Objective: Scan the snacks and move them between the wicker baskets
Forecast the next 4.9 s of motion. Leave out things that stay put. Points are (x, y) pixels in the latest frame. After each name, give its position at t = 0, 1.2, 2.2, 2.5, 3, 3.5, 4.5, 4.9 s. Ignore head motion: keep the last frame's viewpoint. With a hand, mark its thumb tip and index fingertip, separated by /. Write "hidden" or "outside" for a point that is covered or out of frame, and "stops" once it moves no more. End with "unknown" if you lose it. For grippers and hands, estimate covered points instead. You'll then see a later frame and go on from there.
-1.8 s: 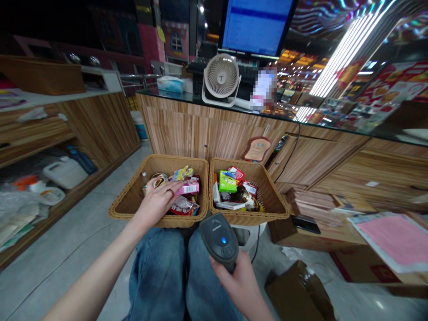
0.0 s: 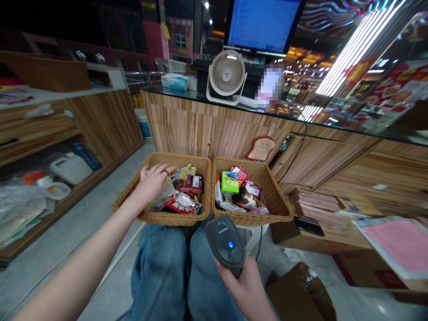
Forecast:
gray barcode scanner: (225, 243) (229, 243) (220, 237) (220, 235) (223, 240) (236, 243) (230, 241) (230, 241)
yellow and white snack cup: (165, 185) (194, 190) (189, 180) (189, 181) (192, 181) (250, 191) (258, 194) (258, 194)
left hand: (167, 178)/(178, 169) (188, 199)/(196, 180) (177, 187)/(182, 171) (177, 187)/(182, 172) (179, 187)/(187, 170) (224, 183)/(235, 170) (185, 184)/(180, 174) (179, 181)/(177, 165)
right hand: (218, 261)/(215, 256) (221, 260)/(220, 263) (214, 254)/(210, 250) (212, 253)/(208, 248) (217, 257)/(213, 252) (225, 259)/(224, 258) (225, 258)/(226, 266) (222, 260)/(221, 263)

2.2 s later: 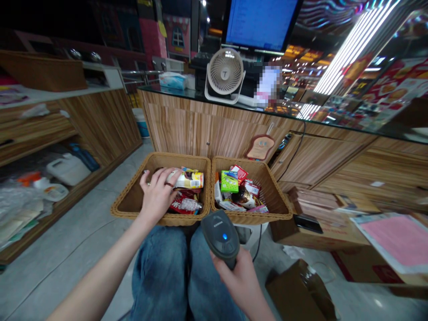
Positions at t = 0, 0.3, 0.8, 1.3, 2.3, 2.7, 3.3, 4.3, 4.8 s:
gray barcode scanner: (221, 236) (220, 235) (224, 239) (236, 242) (231, 240) (230, 240) (215, 238) (234, 242) (231, 242)
yellow and white snack cup: (189, 180) (188, 181) (191, 181) (250, 190) (258, 192) stops
yellow and blue candy packet: (190, 170) (190, 170) (190, 170) (190, 170) (190, 170) (188, 171) (197, 183) (249, 176) (249, 176)
left hand: (176, 187)/(181, 171) (176, 187)/(181, 171) (179, 187)/(186, 170) (224, 182)/(234, 169) (185, 183)/(179, 173) (178, 181)/(176, 164) (186, 194)/(186, 172) (228, 184)/(229, 168) (166, 182)/(164, 184)
right hand: (214, 253)/(210, 249) (213, 252)/(209, 248) (217, 256)/(214, 251) (226, 258)/(224, 257) (225, 258)/(226, 265) (222, 259)/(222, 262) (212, 257)/(210, 259) (226, 259)/(225, 260) (222, 260)/(223, 265)

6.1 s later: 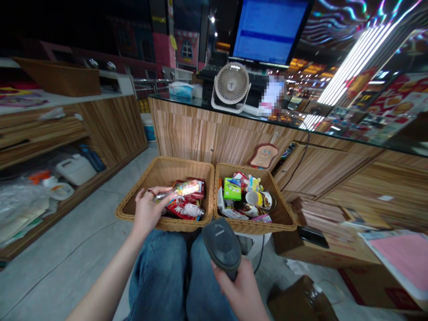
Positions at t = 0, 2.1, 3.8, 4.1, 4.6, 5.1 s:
gray barcode scanner: (222, 245) hidden (226, 242) (219, 242) (222, 245) (235, 248)
clear candy bottle: (183, 189) (225, 195) (239, 205) stops
dark red snack box: (197, 189) hidden (194, 186) (191, 186) (192, 187) (248, 186)
left hand: (174, 193)/(171, 191) (215, 181)/(211, 180) (187, 197)/(183, 174) (187, 198)/(181, 176) (186, 199)/(180, 177) (229, 187)/(228, 165)

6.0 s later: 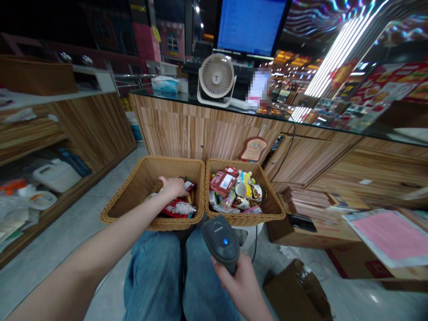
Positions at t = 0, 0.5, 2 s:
dark red snack box: (186, 186) (183, 181) (214, 178)
left hand: (188, 195)/(183, 185) (182, 196)/(173, 171) (213, 192)/(207, 167)
right hand: (214, 259)/(213, 262) (208, 261)/(206, 257) (213, 263)/(211, 259)

